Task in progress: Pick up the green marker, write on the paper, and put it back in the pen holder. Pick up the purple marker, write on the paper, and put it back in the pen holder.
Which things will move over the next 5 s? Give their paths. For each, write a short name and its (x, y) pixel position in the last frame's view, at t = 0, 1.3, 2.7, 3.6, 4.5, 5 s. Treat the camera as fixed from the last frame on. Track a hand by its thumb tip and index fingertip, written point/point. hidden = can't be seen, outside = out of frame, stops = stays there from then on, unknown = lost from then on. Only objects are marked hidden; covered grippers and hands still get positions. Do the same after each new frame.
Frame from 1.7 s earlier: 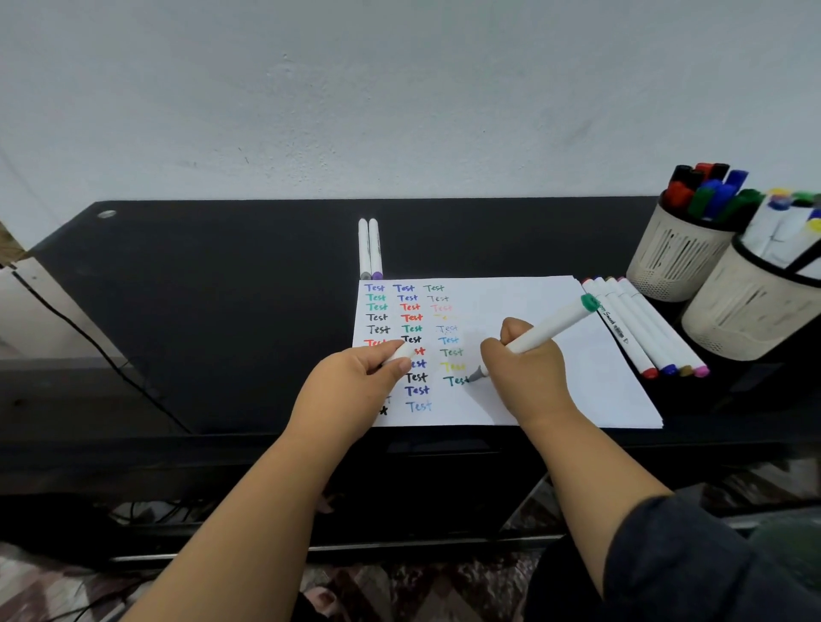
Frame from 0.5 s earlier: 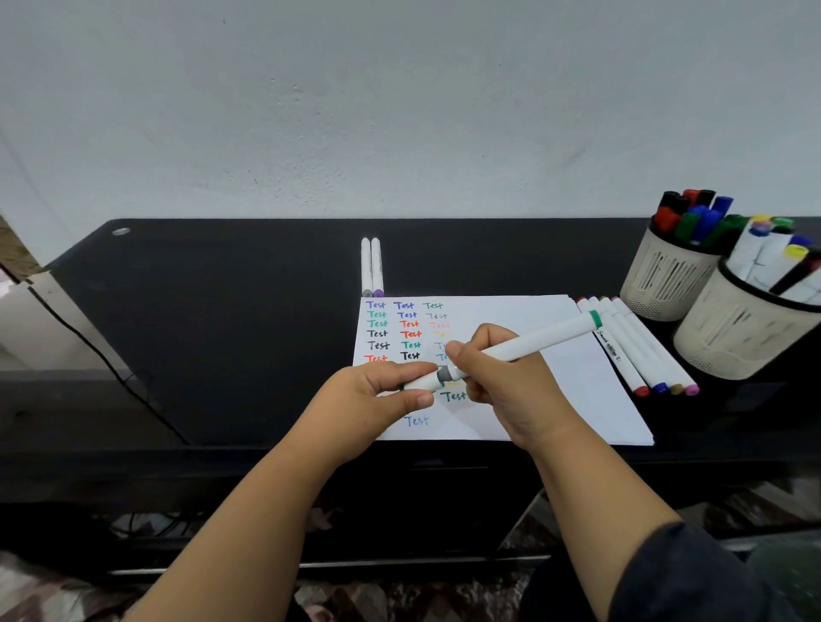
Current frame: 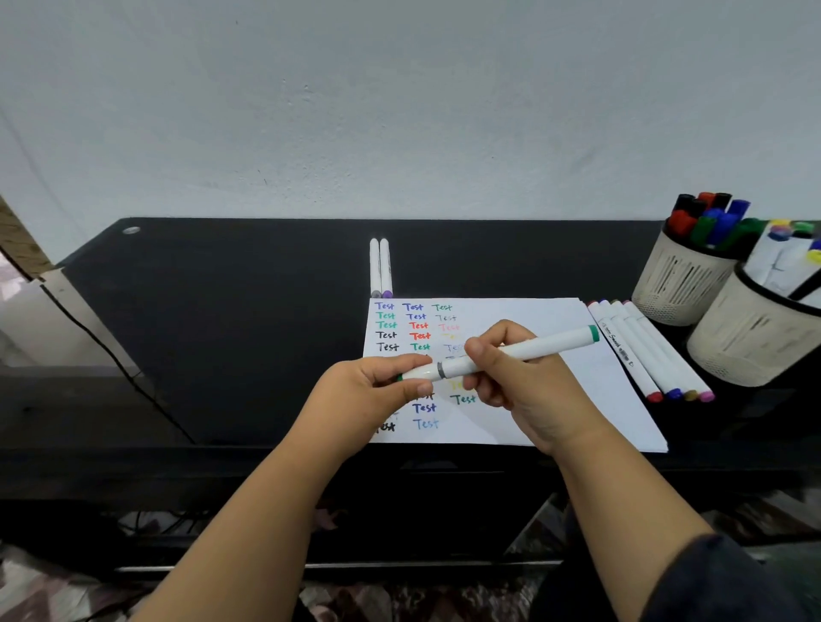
white marker with green ends: (503, 355) (535, 318) (816, 252) (812, 249) (812, 249) hidden
left hand: (432, 380)/(434, 353) (491, 329)/(497, 322) (593, 373)/(574, 333) (587, 372)/(574, 337) (396, 355)/(396, 324) (392, 355)/(395, 322)
right hand: (458, 337)/(482, 358) (501, 340)/(495, 312) (782, 262)/(787, 271) (799, 282)/(795, 219) (472, 288)/(473, 284) (422, 290)/(379, 261)

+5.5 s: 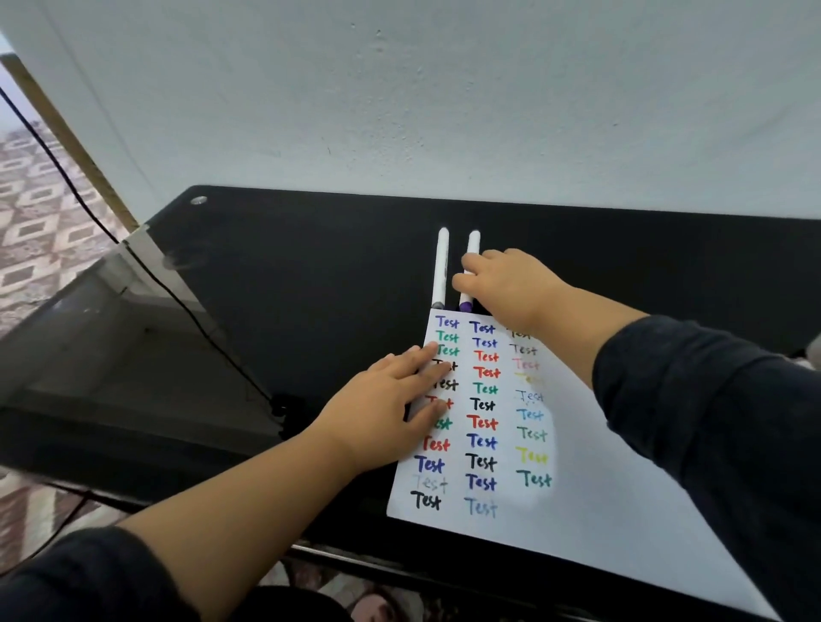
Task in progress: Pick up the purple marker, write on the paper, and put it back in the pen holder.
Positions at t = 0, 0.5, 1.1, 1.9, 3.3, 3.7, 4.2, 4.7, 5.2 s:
white marker with purple ends: (471, 269) (549, 288) (564, 409) (577, 428) (645, 471) (654, 473) (658, 472) (671, 472) (666, 470)
left hand: (445, 398)/(454, 351) (447, 399)/(442, 345) (486, 438)/(485, 390) (496, 475)/(501, 445) (476, 456)/(468, 409) (477, 458)/(467, 409) (479, 461)/(467, 409) (482, 463)/(473, 414) (486, 471)/(479, 420)
right hand: (481, 302)/(448, 276) (557, 294)/(571, 282) (560, 389)/(540, 397) (518, 422)/(532, 462) (578, 453)/(621, 506) (585, 457)/(627, 509) (595, 462)/(633, 508) (604, 463)/(644, 510) (603, 469)/(638, 509)

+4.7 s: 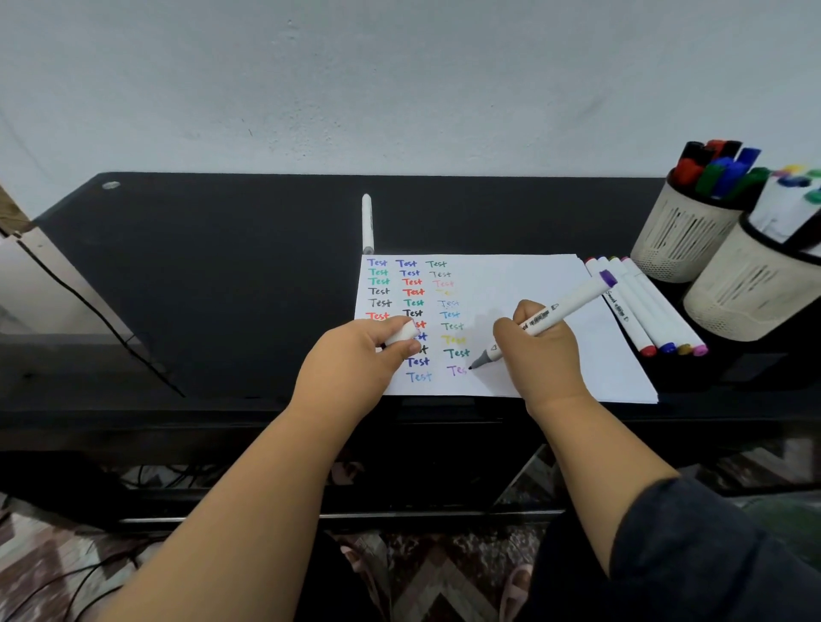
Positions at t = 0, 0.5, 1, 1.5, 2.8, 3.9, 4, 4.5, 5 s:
white marker with purple ends: (544, 319) (542, 319) (556, 305) (523, 313) (508, 303) outside outside outside outside
left hand: (415, 333)/(406, 307) (419, 338)/(410, 310) (437, 350)/(431, 323) (454, 358)/(464, 332) (439, 319)/(432, 291) (610, 326)/(593, 279) (615, 333)/(594, 285) (603, 333)/(584, 291) (600, 332)/(584, 291)
right hand: (501, 323)/(526, 336) (501, 327)/(523, 337) (497, 292)/(524, 315) (461, 306)/(494, 323) (473, 282)/(483, 308) outside outside outside (811, 214)/outside

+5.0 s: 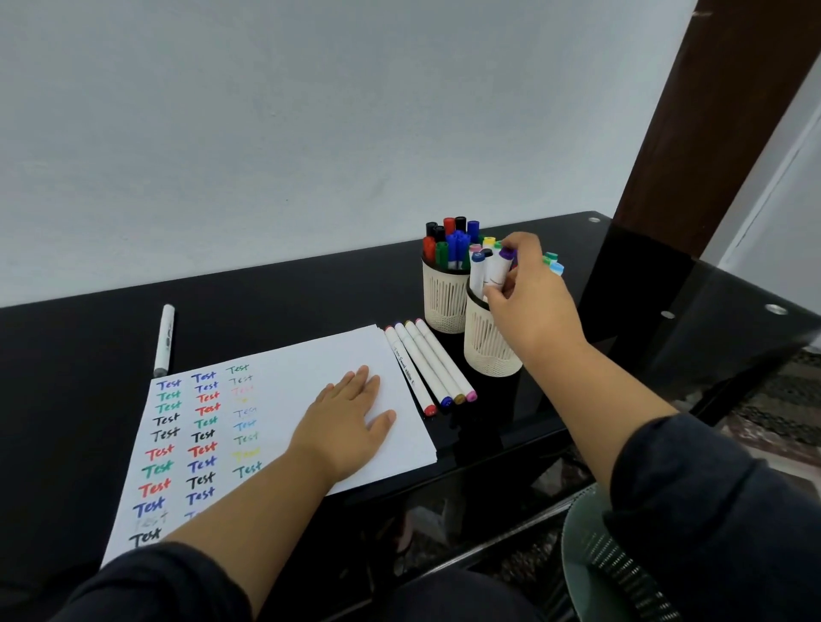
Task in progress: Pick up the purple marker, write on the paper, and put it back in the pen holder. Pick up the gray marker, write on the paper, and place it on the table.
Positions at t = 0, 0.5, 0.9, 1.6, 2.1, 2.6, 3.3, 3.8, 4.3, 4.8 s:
white marker with purple ends: (499, 269) (491, 279) hidden hidden hidden hidden (454, 285) hidden hidden hidden
white marker with gray ends: (164, 340) (164, 340) (164, 340) (164, 340) (160, 339) (199, 328) (229, 385) (232, 399) (253, 396) (263, 392)
left hand: (389, 402)/(377, 364) (380, 400)/(362, 363) (320, 390)/(301, 362) (165, 439)/(169, 396) (163, 438)/(169, 396) (162, 440)/(168, 399) (160, 430)/(157, 393) (169, 439)/(170, 406) (194, 450)/(189, 428) (192, 442)/(205, 430)
right hand: (491, 281)/(501, 242) (489, 278)/(488, 246) (440, 294)/(449, 286) (209, 349)/(219, 346) (188, 351)/(132, 343) (191, 336)/(186, 323) (241, 360)/(229, 369) (220, 391)/(214, 384) (204, 389)/(207, 416) (227, 391)/(229, 407)

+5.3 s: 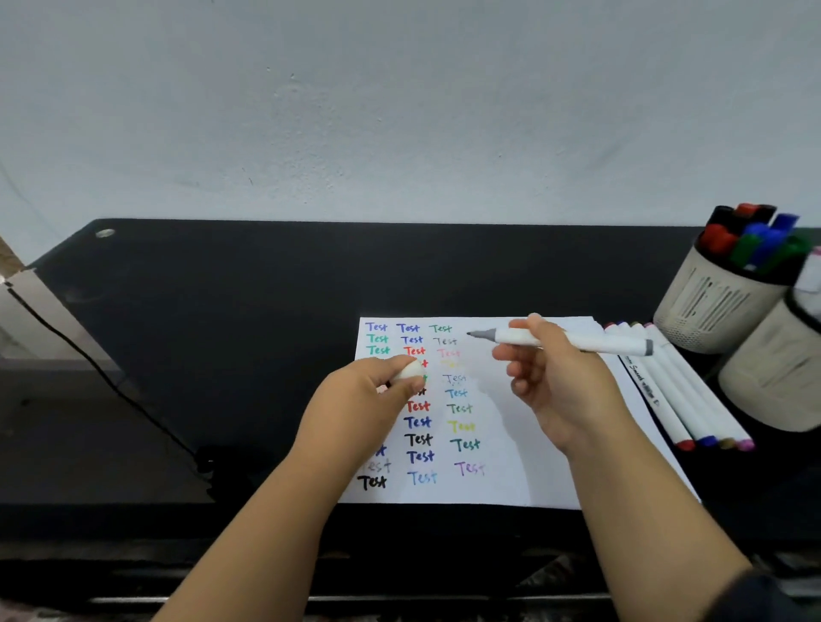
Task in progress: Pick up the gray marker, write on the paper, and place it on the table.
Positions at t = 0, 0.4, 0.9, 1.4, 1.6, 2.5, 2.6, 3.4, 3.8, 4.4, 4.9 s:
white marker with gray ends: (562, 340) (542, 275) (520, 278) (517, 279) (523, 279) (534, 284) (533, 287) (528, 290) (540, 289) (533, 287) (546, 289)
left hand: (418, 368)/(414, 345) (420, 340)/(416, 318) (415, 335)/(410, 313) (414, 337)/(410, 313) (413, 338)/(409, 313) (416, 340)/(410, 315) stops
right hand: (522, 316)/(507, 323) (491, 290)/(502, 295) (485, 297)/(506, 300) (487, 301)/(505, 300) (490, 298)/(508, 299) (484, 287)/(506, 302) (481, 286)/(502, 301) (491, 304)/(509, 307) (501, 304)/(519, 303) (499, 307)/(517, 307) (499, 296)/(504, 294)

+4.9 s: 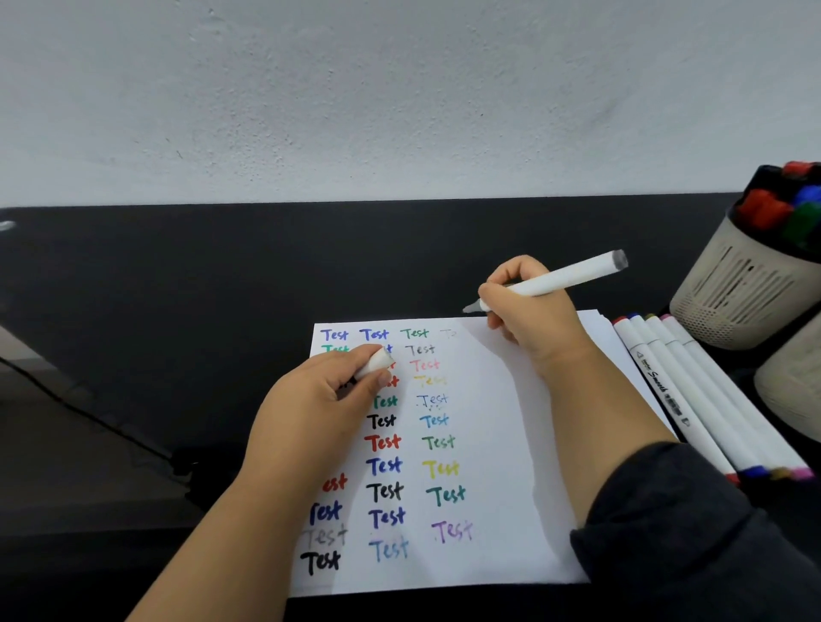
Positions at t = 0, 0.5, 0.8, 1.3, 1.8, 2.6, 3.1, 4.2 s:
white marker with gray ends: (546, 283) (542, 284) (547, 283) (544, 283) (554, 291) (544, 297) (549, 293) (543, 350)
left hand: (383, 360)/(375, 325) (383, 360)/(377, 328) (383, 363)/(377, 332) (383, 363)/(377, 330) (383, 359)/(377, 325) (387, 362)/(380, 327) (387, 362)/(378, 325) (429, 412)/(438, 393)
right hand: (485, 289)/(492, 287) (486, 293)/(509, 303) (494, 298)/(513, 300) (493, 300)/(515, 303) (491, 290)/(522, 301) (494, 304)/(520, 310) (500, 295)/(527, 303) (462, 333)/(500, 365)

